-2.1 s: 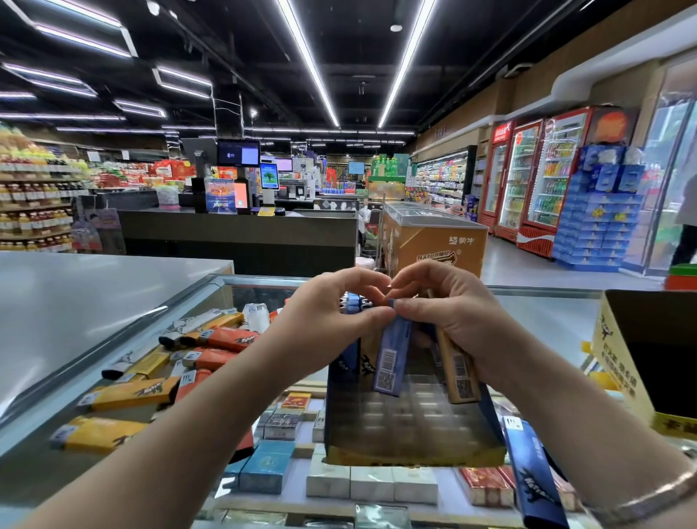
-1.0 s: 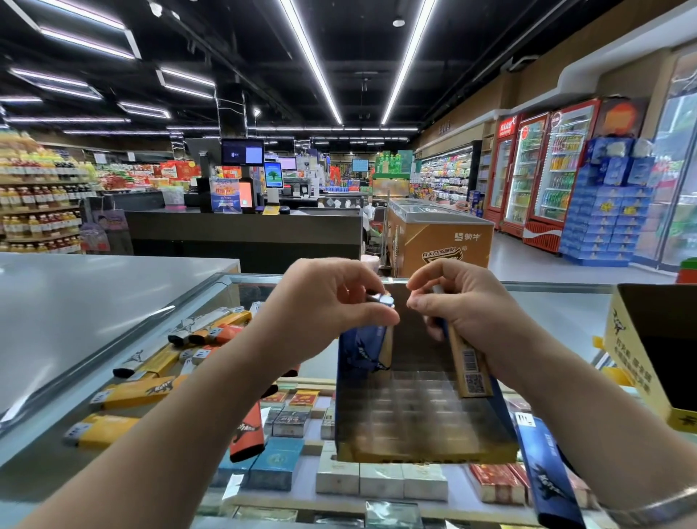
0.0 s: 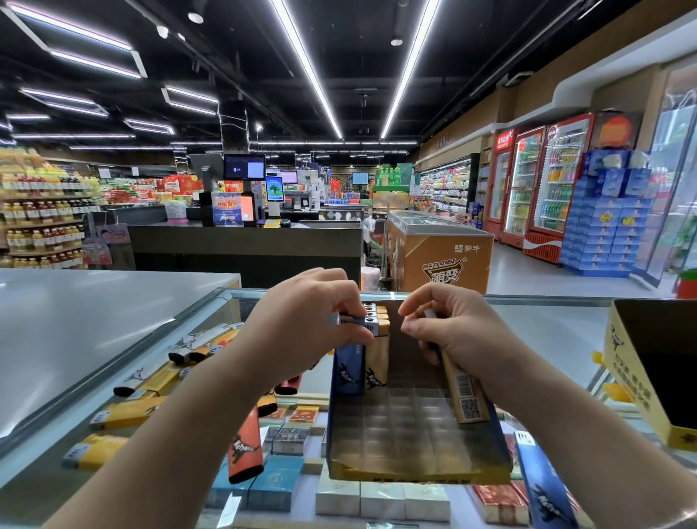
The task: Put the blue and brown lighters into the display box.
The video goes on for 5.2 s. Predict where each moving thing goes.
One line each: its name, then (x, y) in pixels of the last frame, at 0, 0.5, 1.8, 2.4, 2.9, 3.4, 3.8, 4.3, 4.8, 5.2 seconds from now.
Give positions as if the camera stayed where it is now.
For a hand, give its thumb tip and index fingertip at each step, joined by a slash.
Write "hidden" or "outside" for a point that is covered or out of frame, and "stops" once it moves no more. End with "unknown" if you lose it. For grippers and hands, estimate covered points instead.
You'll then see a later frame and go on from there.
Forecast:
blue lighter: (351, 354) (351, 356) hidden (349, 371) (349, 371) (349, 371) hidden hidden hidden hidden
blue lighter: hidden hidden (406, 308) (362, 317) (376, 338) (352, 333) (348, 360) (352, 368) (350, 376) (349, 383)
brown lighter: (462, 380) (463, 381) (464, 373) (461, 380) (460, 383) (459, 385) (457, 386) (457, 387) (424, 355) (410, 320)
left hand: (375, 337)/(362, 321) (373, 342)/(363, 335) (417, 336)/(412, 321) (390, 321)/(398, 282) (376, 344)/(381, 326) (384, 350)/(381, 333) (375, 348)/(357, 329) (377, 349)/(365, 339) (437, 365)/(414, 354) (409, 332)/(411, 312)
right hand: (400, 329)/(397, 321) (400, 331)/(398, 322) (425, 326)/(409, 282) (424, 342)/(402, 321) (423, 341)/(401, 327) (417, 343)/(397, 328) (416, 342)/(396, 329) (414, 341)/(396, 329) (409, 289)/(400, 291) (436, 261)/(412, 276)

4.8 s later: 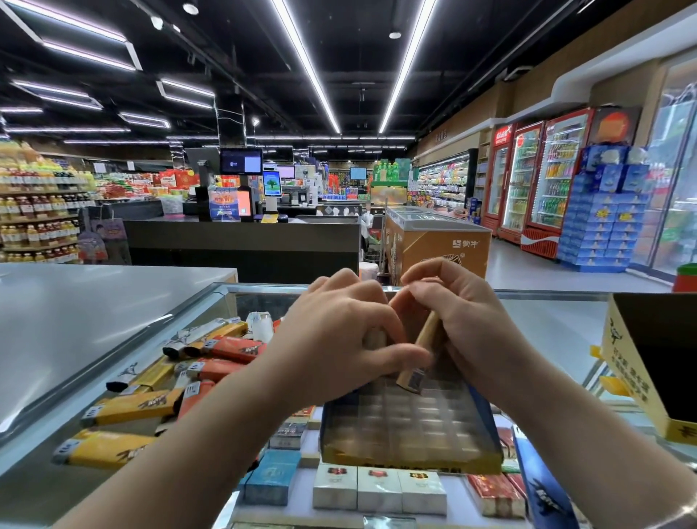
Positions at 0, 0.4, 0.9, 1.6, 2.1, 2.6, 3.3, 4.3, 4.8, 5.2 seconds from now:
cardboard lighter display box: (411, 406) (411, 406) (411, 394) (410, 394) (406, 397) (405, 395) (403, 395) (380, 378) stops
brown lighter: (421, 349) (408, 313) (383, 333) (388, 344) (395, 342) (388, 311) (369, 347) (345, 346) stops
left hand: (435, 358)/(412, 347) (406, 325)/(408, 305) (388, 320)/(402, 295) (423, 368)/(400, 332) (414, 336)/(385, 317) (379, 298)/(388, 273) (378, 326)/(394, 314) (363, 342)/(361, 294) (352, 341)/(349, 297) (352, 342)/(351, 299)
right hand: (407, 282)/(397, 284) (434, 253)/(410, 269) (447, 331)/(418, 294) (445, 332)/(419, 294) (443, 332)/(418, 293) (442, 331)/(417, 295) (439, 331)/(416, 295) (423, 314)/(430, 304) (407, 334)/(406, 339) (412, 348)/(404, 341)

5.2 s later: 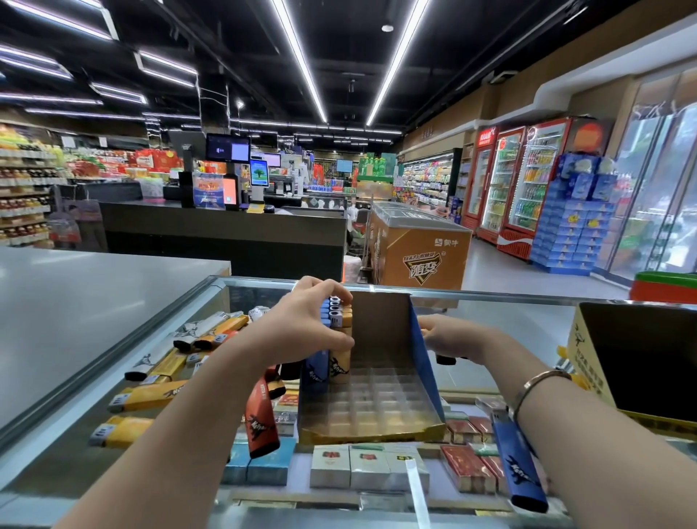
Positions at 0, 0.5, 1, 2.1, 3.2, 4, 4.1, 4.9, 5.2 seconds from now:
brown lighter: hidden hidden (463, 367) (413, 344) (390, 358) (385, 359) (386, 366) stops
brown lighter: hidden hidden hidden hidden hidden hidden hidden (410, 316) (418, 343)
brown lighter: hidden hidden hidden (449, 339) (459, 331) stops
left hand: (356, 340)/(356, 301) (371, 335)/(366, 300) (377, 336)/(374, 298) (408, 343)/(409, 303) (398, 333)/(410, 319) (387, 346)/(392, 337) (389, 349)/(394, 338) (410, 312)/(417, 288) (408, 315)/(415, 299)
right hand: (404, 345)/(396, 338) (439, 366)/(448, 366) (430, 363)/(445, 330) (397, 351)/(393, 300) (408, 323)/(415, 285) (408, 325)/(413, 288) (407, 325)/(412, 288) (407, 343)/(393, 310) (410, 332)/(405, 308)

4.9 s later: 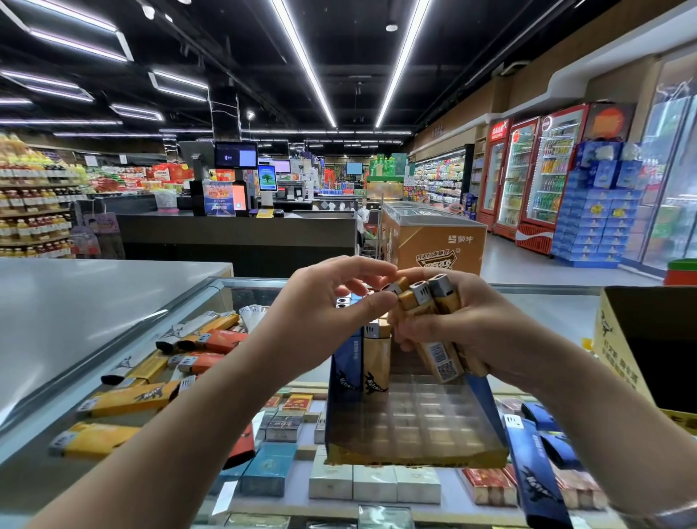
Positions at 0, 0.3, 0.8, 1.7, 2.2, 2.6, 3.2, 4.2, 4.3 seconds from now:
brown lighter: (396, 300) (406, 332) (378, 331) (378, 366) (376, 367) (376, 367) (376, 367) hidden hidden
brown lighter: (432, 333) (432, 328) (458, 312) (447, 321) (434, 320) (429, 313) (413, 331) (381, 372) (380, 373)
brown lighter: (457, 325) (461, 322) (482, 309) (470, 317) (463, 320) (473, 311) (467, 317) (465, 323) (464, 323)
left hand: (399, 298)/(408, 271) (399, 303)/(406, 284) (379, 304)/(394, 288) (387, 346)/(401, 332) (388, 341)/(399, 312) (394, 302)/(414, 258) (400, 293)/(406, 279) (413, 350)/(408, 336) (410, 352)/(405, 338)
right hand: (398, 334)/(383, 297) (401, 321)/(395, 294) (431, 289)/(438, 279) (417, 302)/(422, 286) (416, 323)/(407, 291) (417, 299)/(400, 264) (414, 302)/(407, 292) stops

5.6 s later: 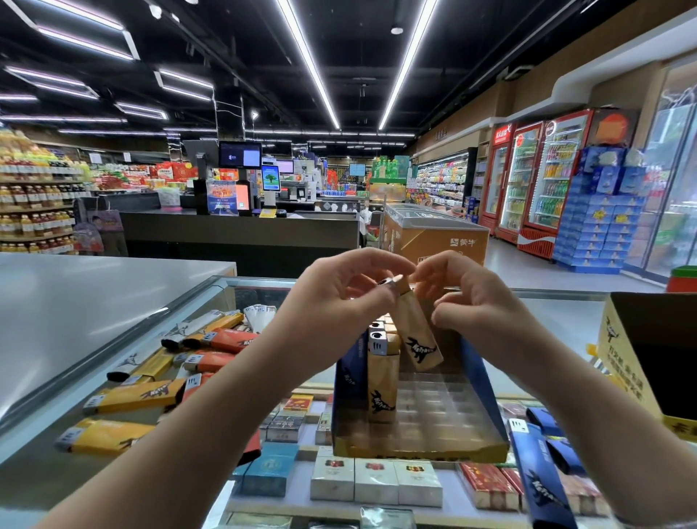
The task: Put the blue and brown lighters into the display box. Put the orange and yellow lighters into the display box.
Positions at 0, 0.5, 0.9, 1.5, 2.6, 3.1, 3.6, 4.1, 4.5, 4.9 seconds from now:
cardboard lighter display box: (418, 393) (420, 386) (421, 385) (425, 380) (425, 379) (457, 397) stops
brown lighter: (413, 325) (391, 373) (393, 376) (404, 370) (397, 378) (424, 394) stops
blue lighter: (539, 474) (539, 474) (539, 474) (539, 474) (539, 474) (539, 474) (539, 474) (539, 474) (560, 479) (539, 350)
blue lighter: (546, 421) (546, 421) (546, 421) (546, 421) (546, 421) (546, 421) (600, 442) (581, 404) (558, 426) (574, 329)
blue lighter: (565, 455) (565, 455) (565, 455) (565, 455) (565, 455) (565, 455) (631, 474) (591, 415) (573, 437) (584, 349)
left hand: (396, 292)/(425, 277) (393, 336)/(425, 329) (396, 341)/(428, 329) (405, 340)/(433, 327) (406, 347)/(431, 315) (431, 369)/(434, 319) (436, 358)/(431, 317) (426, 366)/(419, 323) (425, 365)/(420, 323) (438, 384)/(418, 307)
right hand: (423, 317)/(408, 284) (440, 339)/(418, 285) (454, 338)/(419, 283) (461, 333)/(429, 282) (461, 338)/(429, 285) (477, 281)/(464, 267) (632, 479)/(556, 414) (553, 413)/(552, 400) (522, 462)/(533, 427) (500, 339)/(512, 305)

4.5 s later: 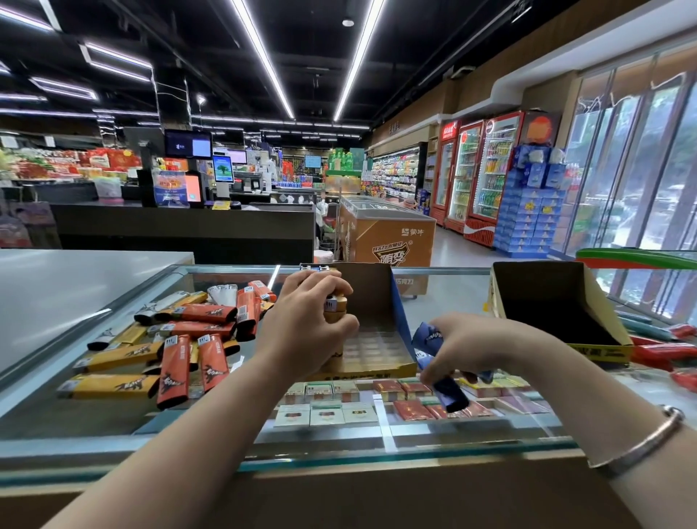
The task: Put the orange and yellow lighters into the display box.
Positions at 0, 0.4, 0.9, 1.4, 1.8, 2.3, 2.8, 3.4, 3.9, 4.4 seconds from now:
blue lighter: (442, 384) (430, 299) (374, 248) (343, 257) (306, 245) (323, 307) (323, 310) (322, 316) stops
blue lighter: (427, 338) (431, 276) (380, 243) (347, 254) (373, 251) (367, 269) (368, 273) (364, 267) (371, 249) (338, 256)
blue lighter: (438, 346) (440, 288) (391, 247) (356, 262) (383, 257) (378, 270) (379, 274) (375, 271) (384, 256) (374, 260)
left hand: (353, 316)/(352, 288) (361, 326)/(349, 274) (348, 262)/(353, 264) (335, 265)/(339, 245) (295, 234)/(297, 223) (329, 291)/(340, 279) (335, 298)/(339, 290) (325, 271)/(333, 268) (343, 282)/(348, 273) (347, 280)/(347, 250)
right hand: (421, 378)/(430, 356) (408, 295)/(416, 271) (365, 245)/(367, 235) (329, 283)/(328, 255) (355, 252)/(364, 252) (350, 266)/(357, 267) (349, 266)/(357, 270) (347, 270)/(351, 250) (380, 238)/(375, 231) (362, 253)/(374, 248)

